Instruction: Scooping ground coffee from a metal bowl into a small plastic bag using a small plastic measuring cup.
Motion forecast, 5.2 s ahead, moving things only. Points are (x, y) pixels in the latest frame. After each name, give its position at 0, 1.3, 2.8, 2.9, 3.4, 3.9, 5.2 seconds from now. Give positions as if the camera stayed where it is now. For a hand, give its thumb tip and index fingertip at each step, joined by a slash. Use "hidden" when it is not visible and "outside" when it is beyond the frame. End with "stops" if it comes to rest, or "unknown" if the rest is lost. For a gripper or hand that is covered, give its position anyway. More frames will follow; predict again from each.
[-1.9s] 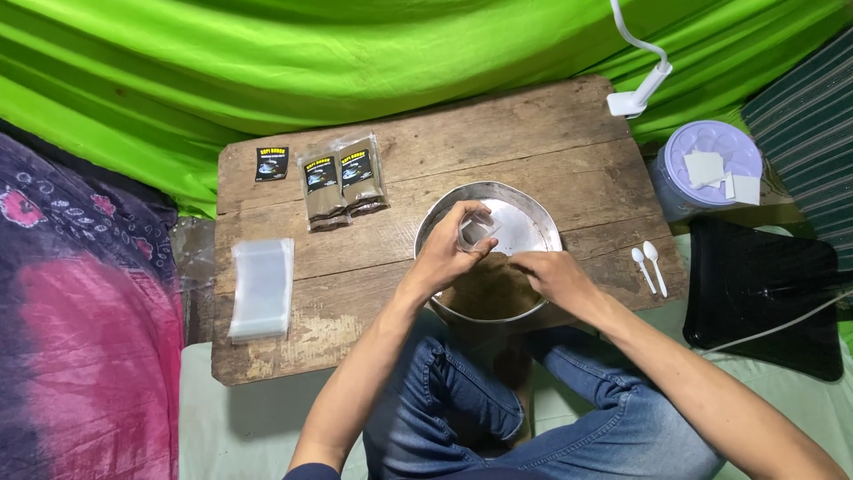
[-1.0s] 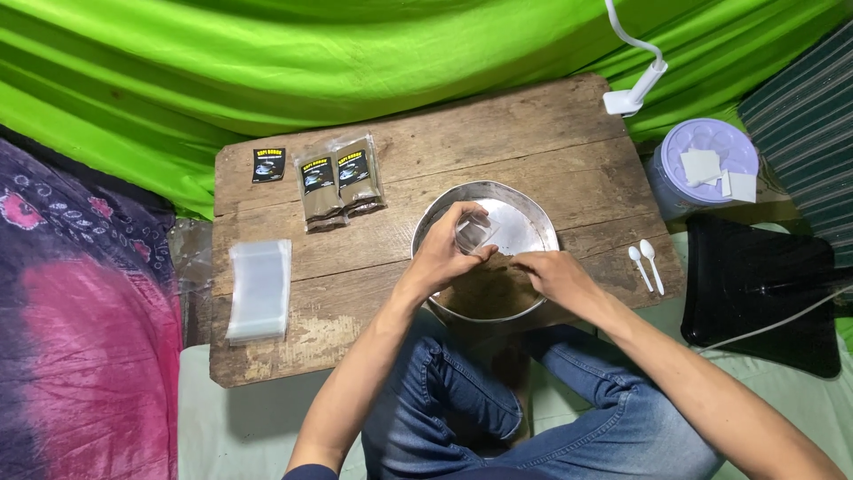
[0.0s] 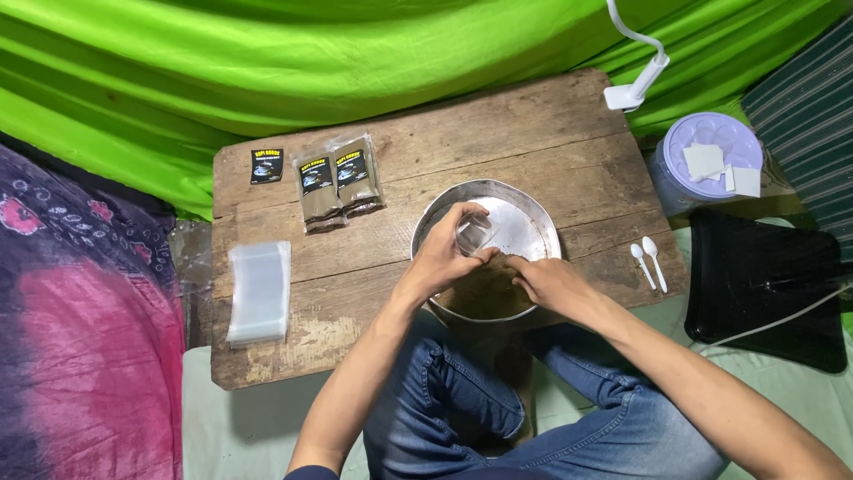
small coffee-covered scoop: (508, 273) (537, 272) hidden hidden (504, 276) stops
right hand: (515, 280)/(510, 266) (549, 270)/(537, 265) (513, 288)/(510, 287) (511, 287)/(505, 279) (517, 282)/(508, 277) (519, 279)/(509, 276) (514, 279)/(514, 283)

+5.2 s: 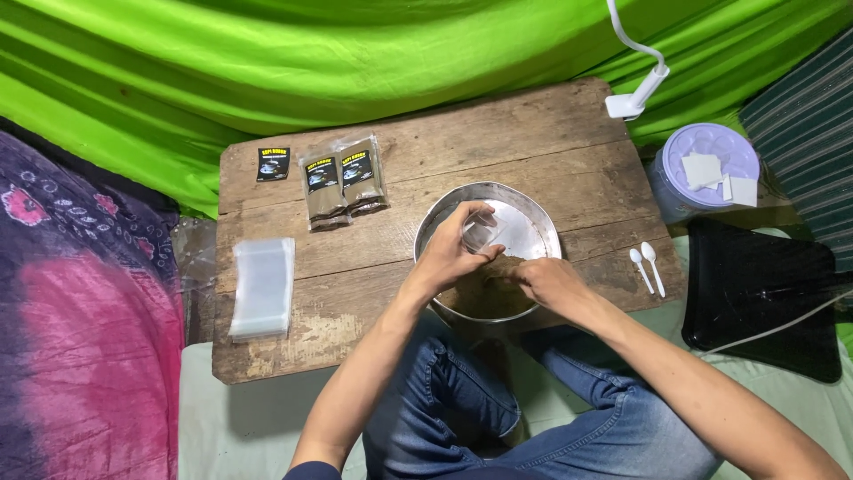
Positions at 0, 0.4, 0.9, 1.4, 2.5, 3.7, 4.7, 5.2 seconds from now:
right hand: (516, 282)/(516, 286) (520, 272)/(514, 269) (516, 272)/(509, 270) (514, 285)/(512, 281) (511, 281)/(511, 283) (519, 273)/(516, 273) (511, 288)/(511, 292) (508, 286)/(509, 295)

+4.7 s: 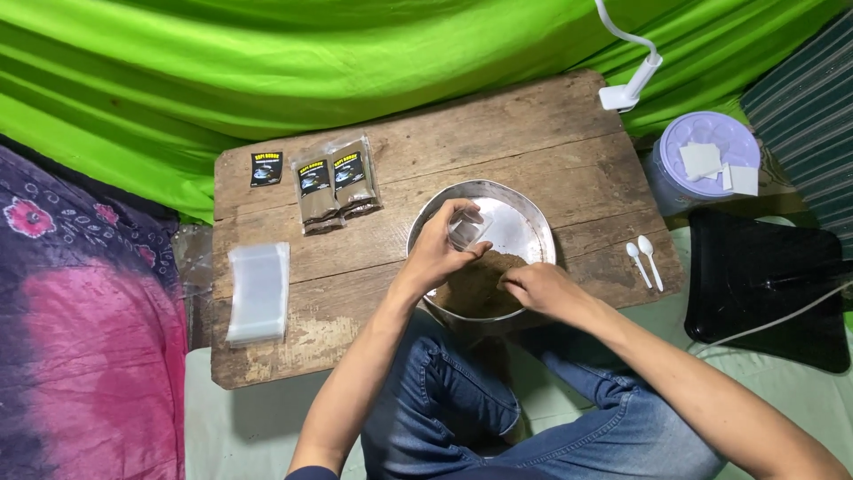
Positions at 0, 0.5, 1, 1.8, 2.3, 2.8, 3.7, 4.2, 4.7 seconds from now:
small coffee-covered scoop: (501, 283) (498, 282) (484, 283) (487, 270) (488, 269) (494, 272) (503, 280) (499, 277) (503, 261)
right hand: (508, 285)/(508, 290) (505, 284)/(506, 293) (498, 293)/(491, 287) (507, 280)/(499, 275) (515, 277)/(497, 268) (511, 278)/(500, 270) (507, 281)/(516, 283) (513, 285)/(504, 286) (516, 263)/(509, 266)

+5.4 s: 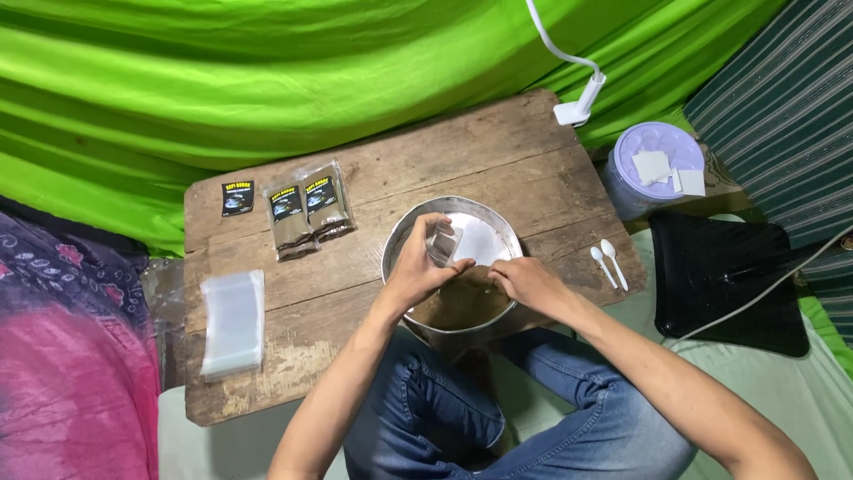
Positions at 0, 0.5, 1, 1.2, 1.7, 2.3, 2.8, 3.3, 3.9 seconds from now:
small coffee-covered scoop: (486, 277) (488, 273) (502, 270) (494, 270) (494, 272) (489, 271) (487, 271) (481, 273) (478, 276)
left hand: (473, 265)/(447, 221) (473, 269)/(459, 226) stops
right hand: (492, 275)/(496, 279) (494, 274)/(498, 275) (501, 258)/(501, 258) (498, 264)/(502, 265) (502, 267)/(502, 270) (501, 272)/(500, 275) (502, 265)/(496, 269) (494, 276)/(495, 279) (497, 290)/(491, 285)

